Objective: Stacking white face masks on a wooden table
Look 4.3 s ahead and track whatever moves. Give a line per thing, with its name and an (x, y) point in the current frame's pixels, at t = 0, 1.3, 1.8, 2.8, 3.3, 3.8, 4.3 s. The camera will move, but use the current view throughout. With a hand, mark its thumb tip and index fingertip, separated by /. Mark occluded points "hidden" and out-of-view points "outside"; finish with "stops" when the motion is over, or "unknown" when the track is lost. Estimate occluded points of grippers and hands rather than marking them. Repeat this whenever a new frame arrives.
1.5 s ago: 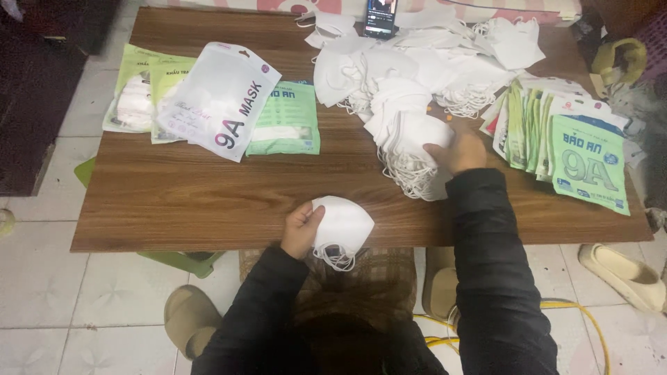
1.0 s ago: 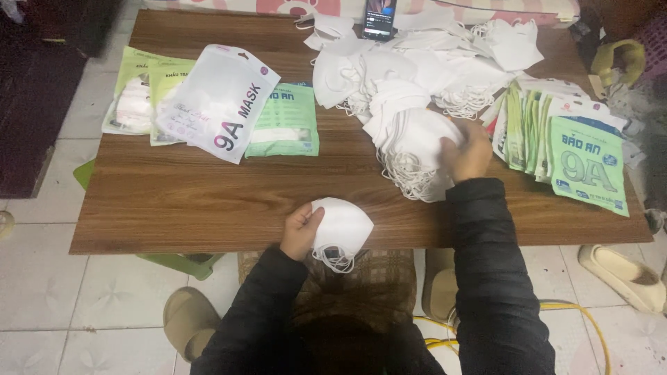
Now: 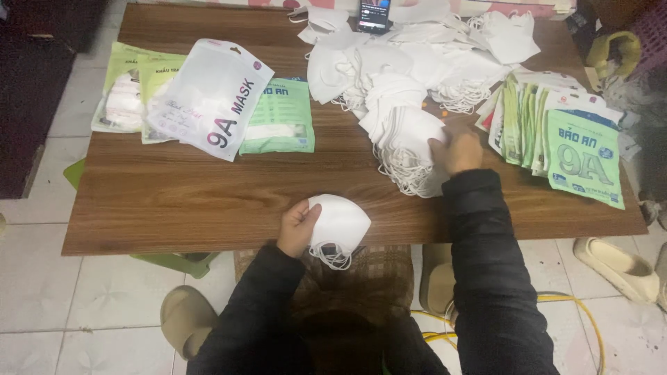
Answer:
white face mask: (419, 135) (346, 219) (342, 216) (336, 222) hidden hidden hidden
white face mask: hidden hidden hidden hidden (424, 136) (426, 135) (343, 221)
right hand: (432, 140)/(443, 130) (363, 207)/(365, 203) (358, 206)/(360, 201) (350, 211)/(351, 205) (427, 134)/(447, 118) (441, 127)/(446, 125) (352, 210)/(357, 202)

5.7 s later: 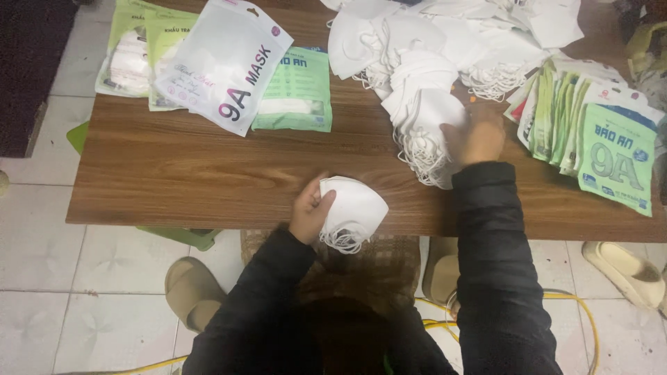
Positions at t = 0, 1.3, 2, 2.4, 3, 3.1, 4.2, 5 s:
white face mask: (440, 120) (351, 208) hidden hidden hidden hidden hidden hidden
white face mask: hidden (437, 121) (433, 122) (436, 125) (382, 173) (412, 154) (348, 206) (352, 207)
left hand: (332, 193)/(326, 171) (326, 189)/(330, 185) stops
right hand: (446, 126)/(468, 110) (453, 115)/(472, 102) (443, 125)/(461, 103) (452, 122)/(456, 117) (396, 164)/(401, 157) (428, 152)/(429, 149) (357, 190)/(360, 188) (360, 164)/(367, 153)

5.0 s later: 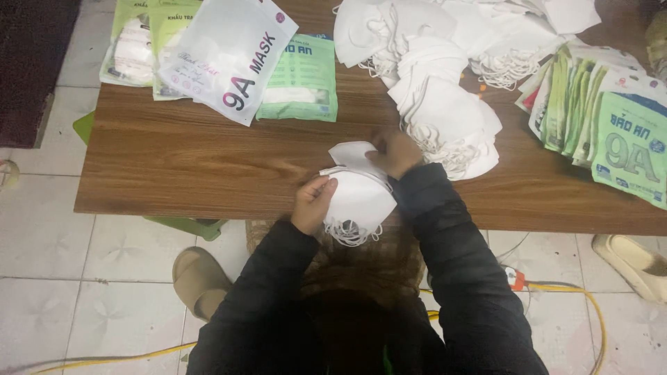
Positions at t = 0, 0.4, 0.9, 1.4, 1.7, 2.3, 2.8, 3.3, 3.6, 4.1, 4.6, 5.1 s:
stack of white face masks: (357, 203) (356, 199) (354, 196) (358, 199) (367, 191) (369, 172) (370, 182) (368, 189) (369, 190) (371, 190) (359, 201) (355, 196)
white face mask: (355, 156) (390, 149) (357, 190) hidden hidden hidden hidden hidden hidden hidden hidden hidden
white face mask: hidden hidden hidden hidden (452, 108) (426, 147) (372, 179) (370, 186) (371, 188) hidden hidden hidden
white face mask: hidden hidden hidden hidden hidden hidden hidden (444, 109) (440, 110) (379, 187) hidden hidden
left hand: (332, 180)/(336, 179) (329, 178)/(333, 176) (321, 176)/(331, 174) (329, 178)/(332, 176) (340, 168)/(340, 167) (345, 149)/(351, 145) (345, 162)/(346, 154) (340, 170)/(327, 145) (346, 175)/(353, 164) (351, 165)/(354, 160) (336, 172)/(337, 174) (330, 167)/(331, 171)
right hand: (370, 155)/(376, 143) (412, 142)/(423, 126) (371, 181)/(379, 169) (449, 116)/(469, 105) (453, 120)/(480, 99) (459, 139)/(463, 133) (394, 170)/(399, 163) (445, 127)/(477, 101) (454, 118)/(467, 102) (399, 171)/(399, 160) (454, 86)/(458, 75) (462, 106)/(464, 98)

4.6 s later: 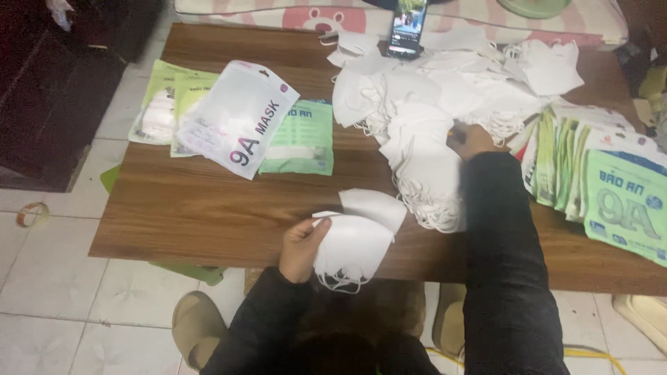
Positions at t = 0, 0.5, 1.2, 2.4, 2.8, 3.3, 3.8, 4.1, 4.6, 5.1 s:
stack of white face masks: (350, 248) (346, 243) (345, 245) (341, 253) (340, 253) (340, 254) (336, 247) (331, 247) (332, 245) (339, 242)
small orange pieces: hidden hidden hidden (510, 169) (484, 179) (444, 193) (395, 210) hidden hidden hidden
bundle of white face masks: (502, 104) (502, 104) (502, 104) (509, 121) (510, 132) stops
left hand: (329, 220)/(330, 222) (323, 215)/(325, 219) (322, 218)/(324, 221) (319, 226)/(321, 228) (315, 226)/(318, 228) (317, 228)/(319, 228) (308, 222)/(312, 223) (303, 222)/(308, 224) (304, 221)/(309, 224) (312, 222)/(317, 218)
right hand: (447, 139)/(451, 129) (456, 157)/(458, 149) (469, 151)/(464, 147) (520, 156)/(516, 153) (520, 180)/(531, 176) (486, 175)/(488, 166) (398, 190)/(394, 192) (377, 199)/(387, 178) (395, 207)/(406, 195) (460, 161)/(462, 152)

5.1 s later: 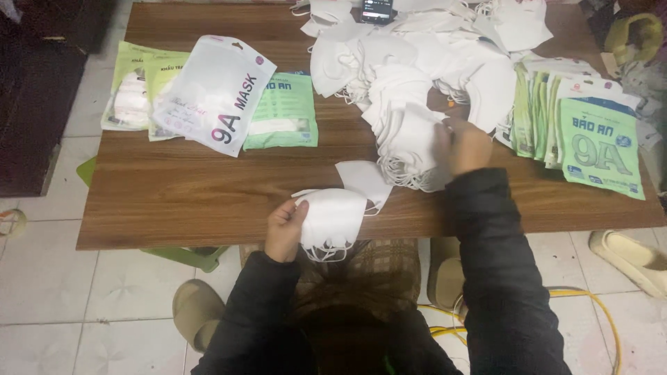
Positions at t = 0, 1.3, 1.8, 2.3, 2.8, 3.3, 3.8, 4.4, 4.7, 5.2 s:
stack of white face masks: (330, 221) (336, 213) (334, 228) (336, 227) (317, 220) (314, 218) (325, 213) (340, 219) (344, 212) (344, 212)
white face mask: (365, 180) (365, 180) (365, 180) (365, 180) (351, 181) (353, 205) (365, 219) (343, 213) hidden hidden
left hand: (302, 203)/(306, 199) (313, 205)/(314, 206) (314, 209)/(316, 210) (313, 210)/(316, 210) (291, 203)/(293, 202) (285, 201)/(286, 200) (313, 199)/(306, 181) (325, 199)/(326, 194) (319, 196)/(320, 193) (319, 196)/(320, 193)
right hand: (442, 130)/(444, 121) (349, 229)/(307, 223) unknown

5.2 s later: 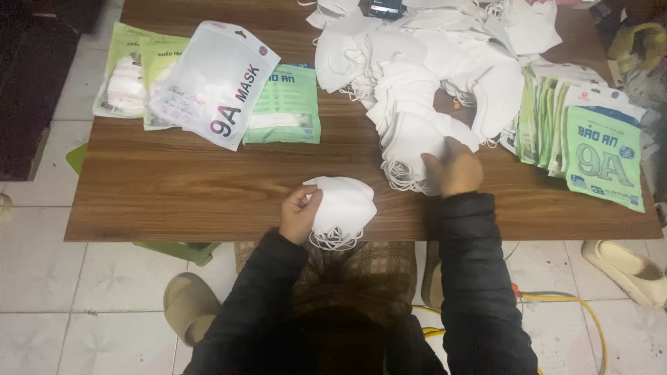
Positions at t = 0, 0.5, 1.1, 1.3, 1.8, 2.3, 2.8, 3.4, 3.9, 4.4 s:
white face mask: (438, 138) (446, 126) (441, 125) (384, 179) (341, 203) hidden hidden hidden hidden hidden
white face mask: hidden hidden hidden hidden hidden hidden (438, 127) (383, 179) (341, 204) hidden
right hand: (428, 157)/(449, 141) (458, 134)/(472, 123) (469, 126)/(473, 124) (405, 164)/(410, 161) (360, 190)/(363, 190) (423, 149)/(424, 148) (448, 141)/(463, 126) (402, 171)/(405, 168) (358, 196)/(362, 192) (400, 163)/(406, 161)

